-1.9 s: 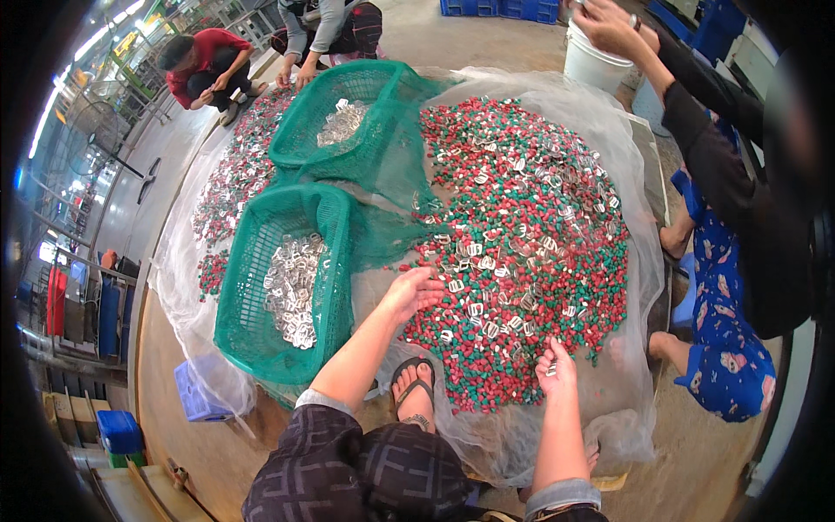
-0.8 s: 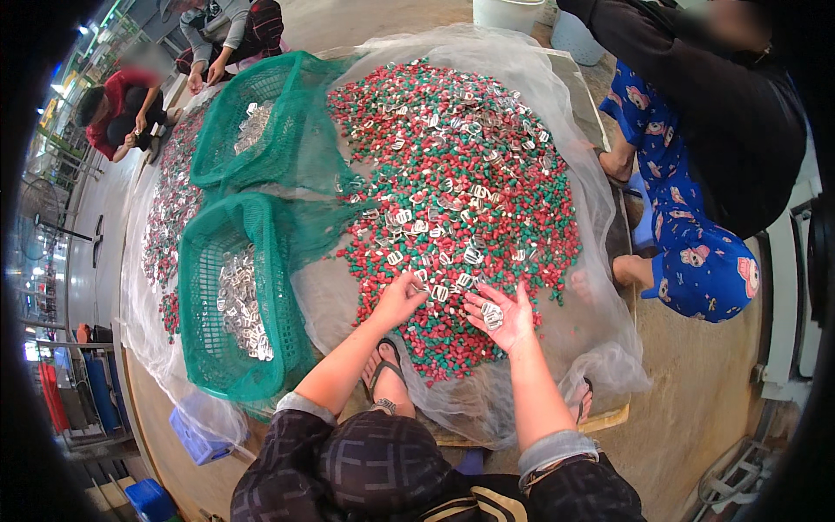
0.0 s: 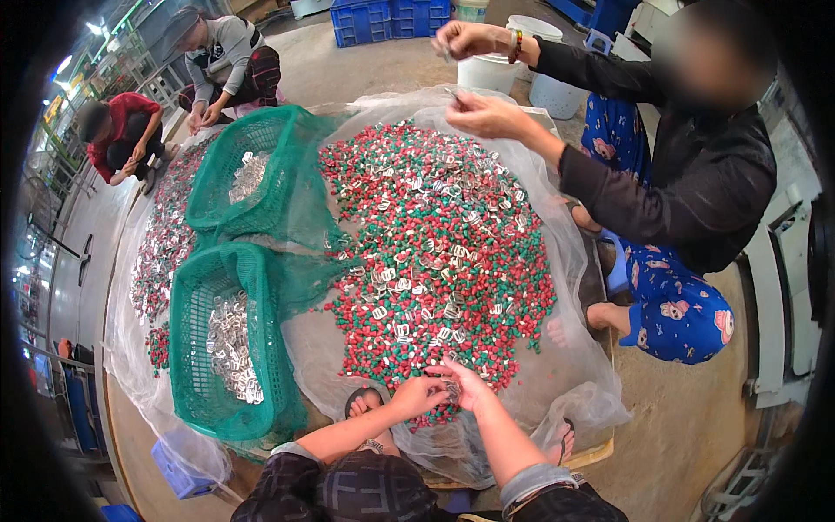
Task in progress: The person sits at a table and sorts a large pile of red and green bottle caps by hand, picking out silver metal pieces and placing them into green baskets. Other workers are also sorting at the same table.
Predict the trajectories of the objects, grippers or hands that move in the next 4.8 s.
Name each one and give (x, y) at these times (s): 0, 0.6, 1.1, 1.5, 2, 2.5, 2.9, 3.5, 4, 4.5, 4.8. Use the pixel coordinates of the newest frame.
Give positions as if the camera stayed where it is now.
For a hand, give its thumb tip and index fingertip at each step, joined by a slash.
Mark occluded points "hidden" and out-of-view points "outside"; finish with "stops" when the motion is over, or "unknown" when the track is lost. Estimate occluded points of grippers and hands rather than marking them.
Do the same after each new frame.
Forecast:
bunch of silver metal buckles: (450, 390) (449, 389) (449, 390) (451, 389) (453, 388) (454, 388) (457, 385) (475, 375) (466, 368) stops
left hand: (445, 394)/(443, 390) (443, 397)/(440, 392) (443, 398)/(439, 391) (443, 398)/(439, 392) (444, 398)/(441, 392) (445, 397)/(441, 391) (427, 370)/(427, 357) (399, 337)/(395, 328) (396, 335)/(388, 336) (403, 345)/(401, 332) (404, 351)/(398, 338)
right hand: (447, 357)/(429, 370) (444, 358)/(428, 370) (446, 358)/(429, 369) (449, 358)/(431, 370) (449, 355)/(432, 368) (450, 354)/(433, 366) (453, 356)/(439, 368) (471, 348)/(464, 352) (479, 340)/(454, 347) (457, 361)/(459, 351) (453, 369)/(457, 356)

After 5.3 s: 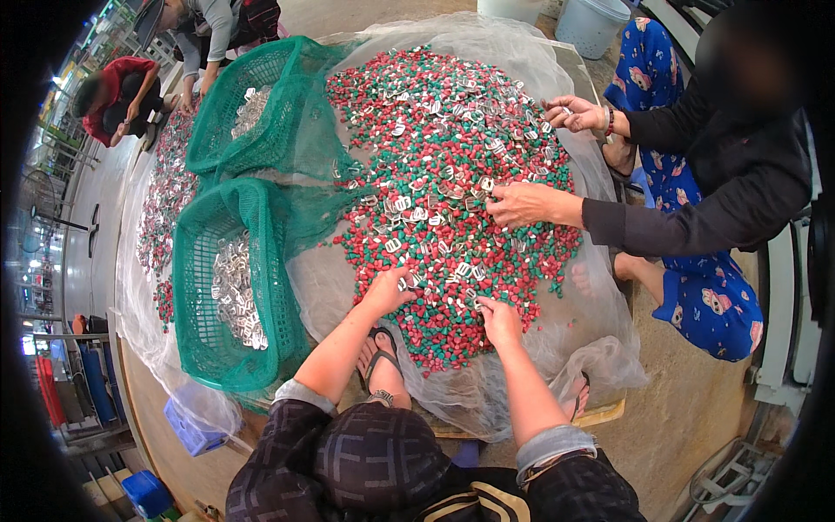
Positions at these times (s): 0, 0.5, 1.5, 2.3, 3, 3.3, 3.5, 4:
bunch of silver metal buckles: (406, 283) (402, 245) (444, 297) (454, 266) (457, 274) (441, 268) (442, 283) (426, 328)
left hand: (414, 298)/(405, 284) (401, 255)/(411, 242) (445, 312)/(444, 295) (462, 281)/(459, 267) (456, 281)/(462, 268) (453, 281)/(447, 270) (454, 291)/(452, 282) (420, 298)/(438, 312)
right hand: (479, 310)/(482, 297) (486, 299)/(491, 299) (480, 308)/(481, 304) (482, 312)/(489, 310) (483, 332)/(483, 321) (485, 332)/(488, 323) stops

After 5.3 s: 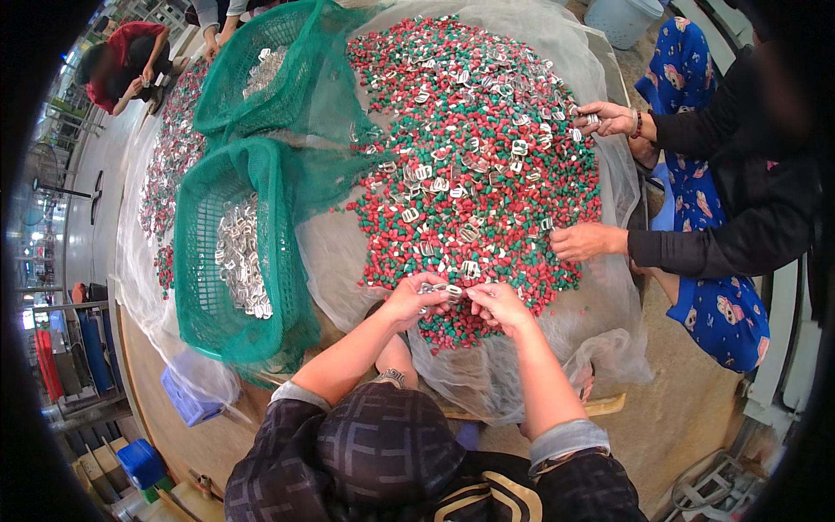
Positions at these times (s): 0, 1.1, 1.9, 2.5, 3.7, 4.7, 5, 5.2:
bunch of silver metal buckles: (429, 292) (412, 234) hidden hidden (415, 277) (350, 255) (234, 75) hidden
left hand: (444, 293)/(444, 286) (424, 240)/(426, 229) (460, 267)/(453, 258) (474, 280)/(470, 275) (423, 268)/(423, 255) (360, 224)/(357, 225) (207, 92)/(230, 108) (329, 102)/(325, 98)
right hand: (470, 293)/(467, 297) (525, 259)/(482, 266) (526, 267)/(486, 269) (517, 268)/(479, 267) (489, 283)/(470, 265) (510, 264)/(487, 264) (519, 256)/(488, 253) (529, 258)/(497, 253)

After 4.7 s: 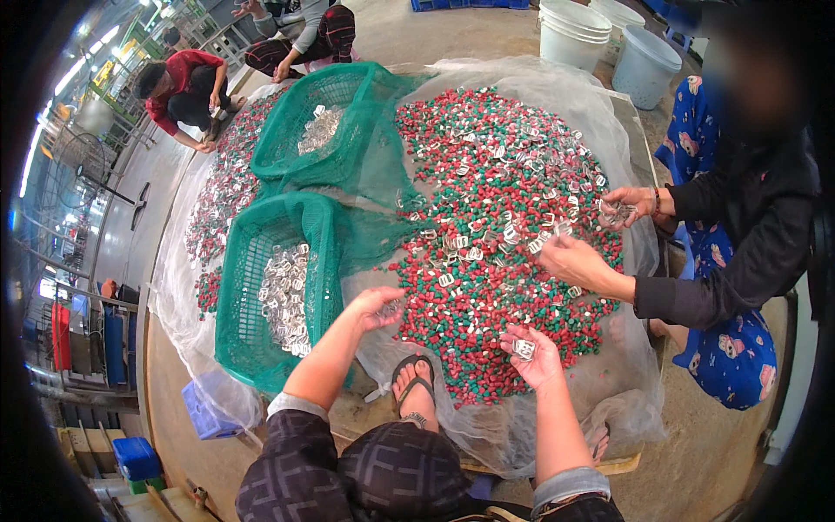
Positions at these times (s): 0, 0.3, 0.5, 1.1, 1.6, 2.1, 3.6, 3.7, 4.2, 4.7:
bunch of silver metal buckles: (523, 348) (519, 342) (528, 342) (535, 336) (540, 341) (543, 330) (426, 345) (412, 346) hidden hidden
bunch of silver metal buckles: (388, 311) (294, 133) hidden hidden hidden hidden hidden hidden hidden hidden
left hand: (399, 284)/(396, 285) (270, 145)/(287, 162) (379, 172)/(374, 166) (489, 322)/(500, 291) (421, 237)/(412, 214) (497, 310)/(508, 283) (429, 353)/(427, 334) (416, 352)/(411, 333) (272, 312)/(244, 287) outside/(593, 514)
right hand: (532, 328)/(511, 328) (540, 320)/(513, 317) (550, 322)/(522, 318) (562, 320)/(535, 310) (565, 324)/(539, 317) (572, 314)/(542, 301) (496, 341)/(484, 342) (503, 345)/(492, 346) (545, 351)/(535, 350) (550, 342)/(542, 339)

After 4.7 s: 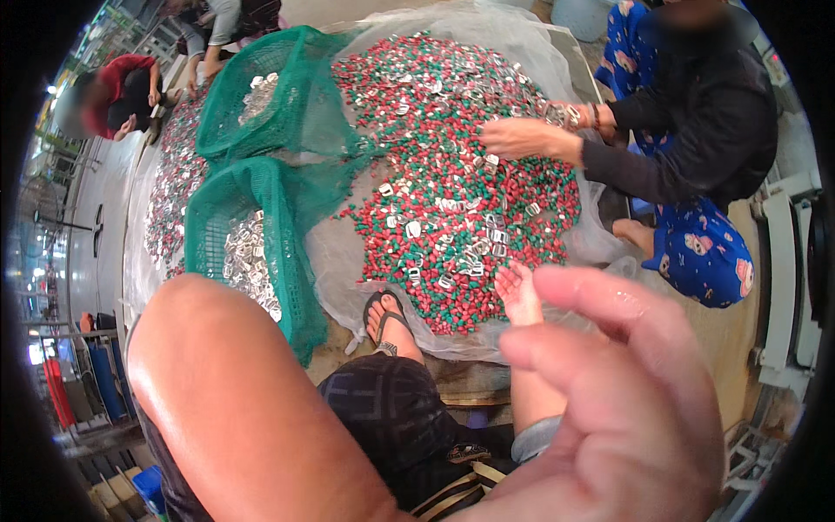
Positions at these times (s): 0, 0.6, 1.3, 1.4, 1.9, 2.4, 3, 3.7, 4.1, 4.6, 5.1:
bunch of silver metal buckles: hidden (471, 263) (490, 269) (494, 274) (464, 265) (474, 271) (464, 267) (464, 268) (464, 266) (491, 277) (478, 261)
left hand: (570, 429)/(589, 399) (434, 223)/(439, 214) (413, 252)/(410, 243) (413, 278)/(409, 264) (405, 282)/(400, 273) (389, 249)/(387, 245) (378, 210)/(379, 190) (432, 282)/(445, 264) (424, 275)/(428, 258) (419, 236)/(421, 239) (436, 263)/(431, 252)
right hand: (514, 262)/(505, 261) (471, 267)/(477, 265) (499, 261)/(498, 262) (505, 266)/(505, 265) (463, 256)/(464, 261) (480, 263)/(475, 256) (462, 275)/(467, 265) (463, 276)/(472, 274) (461, 271)/(466, 271) (492, 264)/(491, 263) (474, 264)/(477, 249)

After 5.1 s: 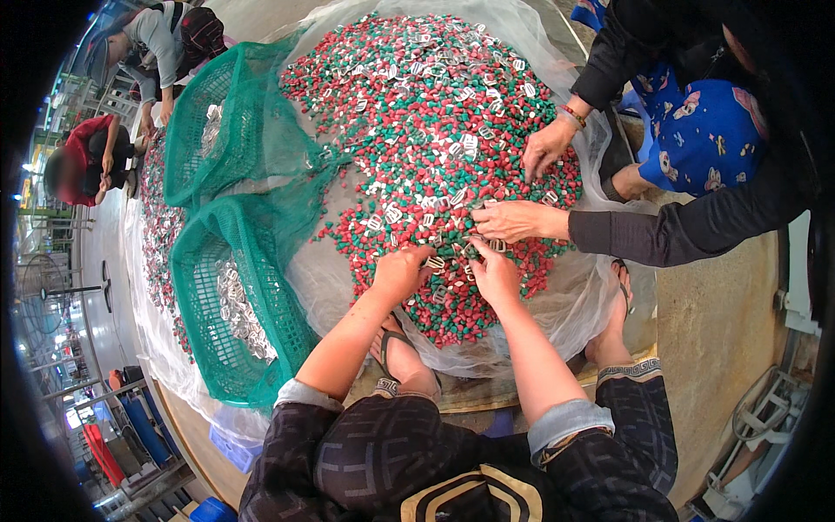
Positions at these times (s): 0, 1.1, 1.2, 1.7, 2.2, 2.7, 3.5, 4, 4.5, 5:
bunch of silver metal buckles: (478, 258) hidden hidden (490, 281) (484, 283) (458, 277) (424, 256) (191, 127) hidden hidden
left hand: (432, 270)/(424, 259) (454, 281)/(447, 273) (470, 290)/(469, 277) (471, 275)/(468, 270) (438, 254)/(437, 244) (461, 299)/(460, 257) (432, 264)/(430, 245) (191, 145)/(208, 146) (376, 224)/(372, 208) (386, 232)/(379, 217)
right hand: (473, 263)/(475, 246) (499, 257)/(499, 263) (511, 248)/(509, 254) (492, 248)/(473, 263) (492, 252)/(463, 254) (490, 238)/(450, 245) (478, 228)/(436, 241) (510, 218)/(486, 219) (496, 250)/(497, 246) (491, 271)/(496, 269)

